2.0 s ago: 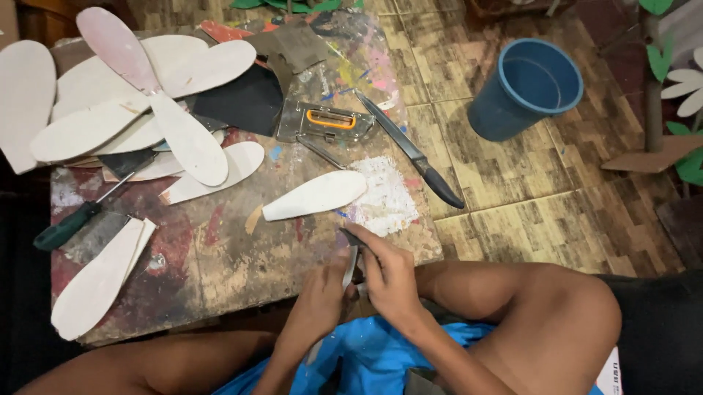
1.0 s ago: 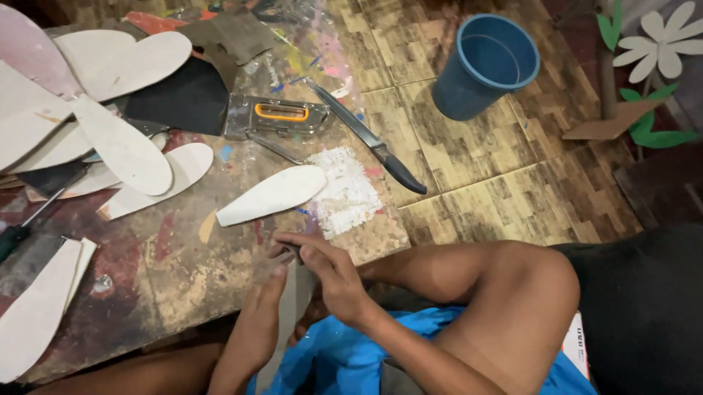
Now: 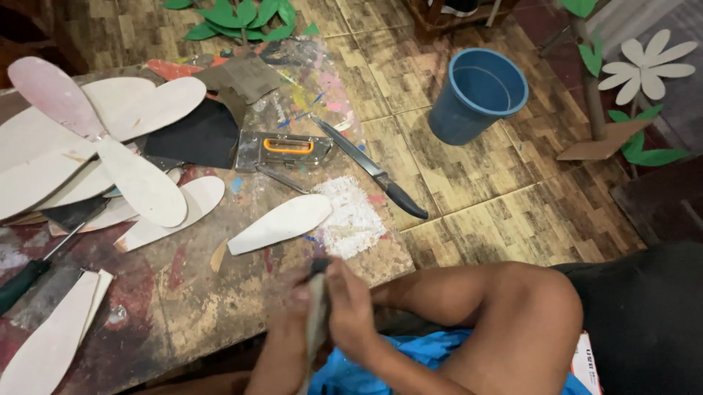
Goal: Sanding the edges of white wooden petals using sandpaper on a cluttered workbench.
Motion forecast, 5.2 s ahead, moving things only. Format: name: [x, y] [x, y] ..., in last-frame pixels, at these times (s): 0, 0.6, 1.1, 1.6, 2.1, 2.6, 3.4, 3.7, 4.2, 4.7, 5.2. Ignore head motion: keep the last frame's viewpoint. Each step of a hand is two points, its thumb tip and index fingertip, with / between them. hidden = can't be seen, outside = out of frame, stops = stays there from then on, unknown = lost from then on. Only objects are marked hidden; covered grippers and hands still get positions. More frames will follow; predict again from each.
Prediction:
white wooden petal: [315, 318] [342, 311] [334, 326] [299, 332] [308, 348] [320, 332] [329, 340] [327, 332] [320, 310] [293, 285] [316, 299]
small folded black sandpaper: [320, 267] [344, 273] [327, 283] [334, 284] [346, 294] [364, 292] [369, 291] [372, 288] [340, 274] [348, 277] [339, 278]
left hand: [306, 291]/[311, 280] [337, 301]/[343, 329] [343, 346]/[326, 299] [264, 315]/[319, 290] [266, 321]/[344, 316] [302, 319]/[345, 337] [291, 304]/[361, 331] [295, 303]/[356, 344] [301, 295]/[331, 311] [283, 289]/[297, 276] [316, 298]/[320, 280]
right hand: [332, 268]/[309, 265] [360, 277]/[334, 273] [341, 285]/[319, 272] [346, 279]/[325, 279] [335, 303]/[326, 273] [346, 292]/[342, 294] [346, 298]/[342, 292] [350, 285]/[348, 284] [333, 275]/[339, 270] [341, 283]/[349, 282] [328, 277]/[326, 270]

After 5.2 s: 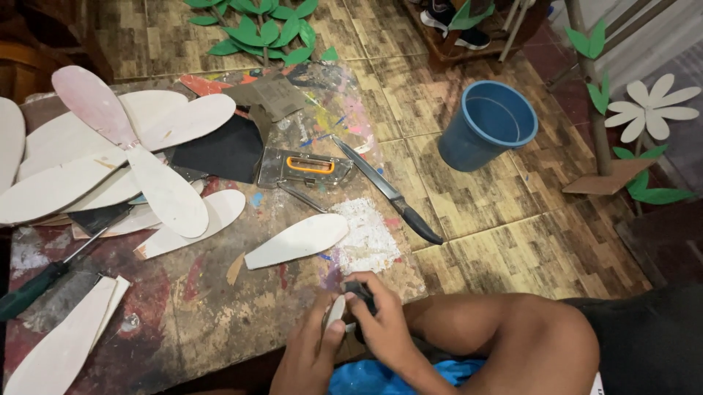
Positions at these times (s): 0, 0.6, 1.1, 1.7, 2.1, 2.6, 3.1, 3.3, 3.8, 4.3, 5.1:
white wooden petal: [335, 315] [337, 306] [346, 311] [347, 339] [344, 339] [336, 304] [292, 337] [301, 342] [327, 322] [333, 302] [324, 347]
small folded black sandpaper: [358, 295] [359, 304] [368, 304] [381, 300] [356, 312] [348, 311] [372, 307] [368, 309] [371, 308] [372, 311] [372, 303]
left hand: [337, 314]/[338, 295] [334, 311]/[341, 307] [342, 320]/[346, 298] [310, 315]/[355, 313] [327, 318]/[351, 300] [336, 309]/[341, 294] [235, 303]/[318, 293] [256, 303]/[320, 302] [316, 309]/[342, 294] [324, 310]/[330, 296] [298, 300]/[346, 306]
right hand: [347, 294]/[345, 286] [360, 312]/[346, 290] [361, 308]/[355, 295] [368, 298]/[365, 296] [357, 315]/[349, 299] [341, 304]/[342, 295] [352, 304]/[359, 300] [347, 301]/[356, 300] [347, 302]/[360, 302] [355, 313]/[362, 306] [347, 295]/[344, 295]

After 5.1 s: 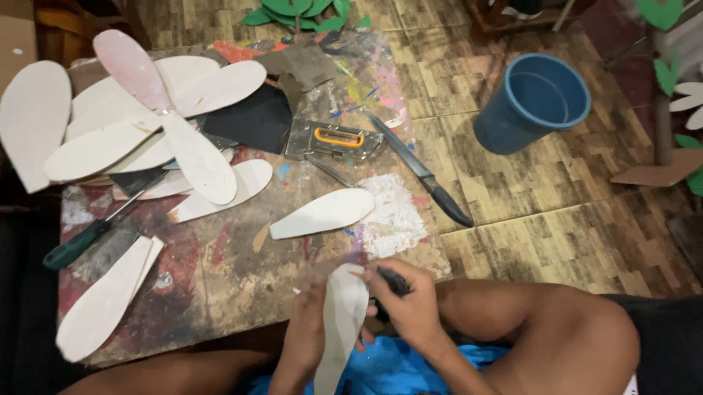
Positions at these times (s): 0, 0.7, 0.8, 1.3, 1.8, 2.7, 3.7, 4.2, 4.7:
white wooden petal: [343, 321] [368, 297] [375, 293] [379, 306] [388, 309] [371, 311] [367, 295] [363, 293] [361, 300]
small folded black sandpaper: [393, 282] [409, 250] [391, 256] [384, 272] [396, 272] [382, 275] [404, 264] [396, 262] [391, 267]
left hand: [319, 273]/[367, 284] [356, 299]/[366, 273] [361, 302]/[364, 283] [388, 310]/[397, 326] [397, 309]/[401, 295] [373, 321]/[384, 300] [383, 297]/[389, 287] [376, 295]/[382, 277] [368, 304]/[383, 288]
right hand: [368, 273]/[366, 272] [406, 243]/[387, 239] [393, 245]/[373, 246] [403, 251]/[367, 271] [406, 261]/[383, 274] [391, 264]/[375, 277] [407, 251]/[403, 272] [387, 243]/[397, 270] [385, 245]/[382, 273]

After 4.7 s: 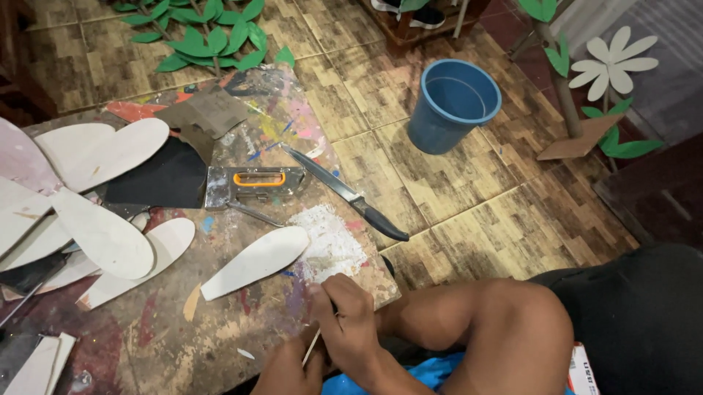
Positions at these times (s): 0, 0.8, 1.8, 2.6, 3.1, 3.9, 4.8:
white wooden petal: [312, 346] [324, 346] [303, 364] [261, 372] [272, 373] [271, 372] [205, 356]
small folded black sandpaper: [333, 304] [333, 309] hidden [282, 284] [282, 284] [282, 284] [289, 298]
left hand: [319, 349]/[333, 326] [340, 359]/[314, 318] [329, 357]/[335, 359] [276, 355]/[291, 369] [297, 371]/[293, 348] [294, 375]/[290, 358] [215, 375]/[216, 351]
right hand: [314, 289]/[319, 317] [333, 279]/[323, 327] [315, 318]/[309, 338] [301, 310]/[290, 259] [295, 315]/[298, 334] [304, 320]/[297, 329] [299, 299]/[300, 287]

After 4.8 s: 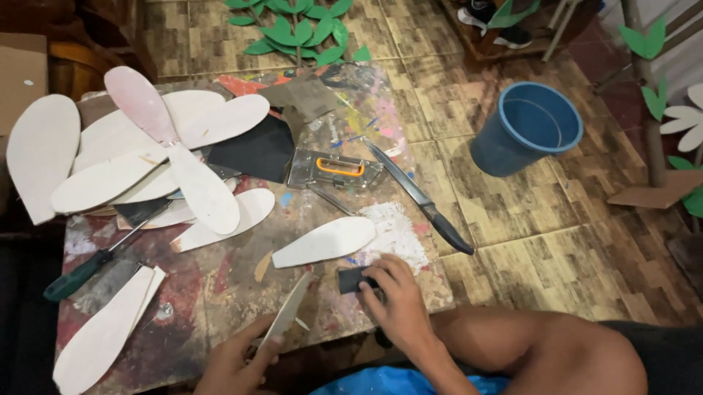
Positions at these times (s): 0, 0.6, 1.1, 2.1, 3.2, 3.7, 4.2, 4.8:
white wooden petal: [286, 313] [250, 315] [256, 311] [222, 334] stops
large worn sandpaper sheet with brown backing: [301, 98] [301, 98] [291, 98] [332, 278] [352, 303] [216, 202] [184, 163] [184, 163]
white wooden petal: [151, 185] [151, 185] [151, 185] [151, 185] [151, 185] [151, 185] [151, 185] [130, 196]
left hand: [276, 334]/[275, 314] [231, 332]/[217, 317] [240, 322]/[231, 306] [295, 304]/[268, 260] [319, 303]/[319, 297] [277, 304]/[277, 295] [274, 294]/[279, 296] [134, 214]/[100, 219]
right hand: [362, 283]/[364, 272] [313, 128]/[301, 109] [298, 126]/[294, 108] [358, 286]/[372, 223] [366, 303]/[359, 293] [334, 303]/[321, 244] [333, 313]/[323, 307] [327, 311]/[324, 312]

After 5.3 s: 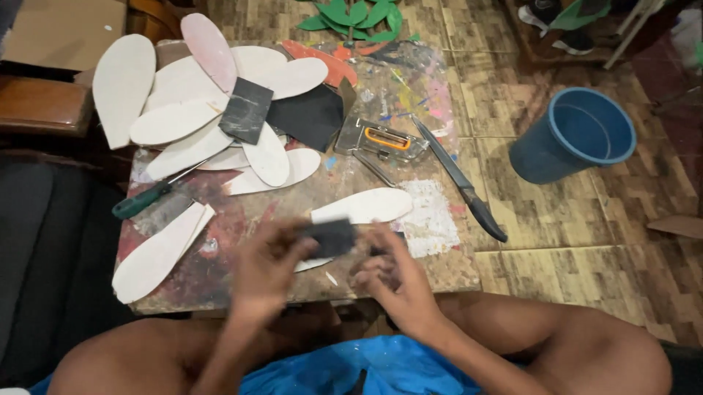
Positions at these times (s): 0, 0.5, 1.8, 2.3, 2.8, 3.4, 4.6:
white wooden petal: [312, 261] [312, 261] [365, 258] [358, 283] [344, 227] [325, 225] [370, 282]
small dark sandpaper piece: [327, 238] [383, 262] [388, 245] [394, 256] [390, 258] [399, 239] hidden
left hand: [312, 244]/[306, 223] [369, 269]/[367, 253] [348, 283]/[356, 254] [354, 316]/[357, 276] [342, 271]/[332, 258] [330, 248]/[315, 242] [364, 283]/[376, 263]
right hand: [363, 273]/[370, 226] [398, 265]/[393, 245] [391, 247]/[381, 230] [383, 253]/[382, 250] [377, 258]/[371, 245] [394, 250]/[387, 231] [389, 274]/[373, 247]

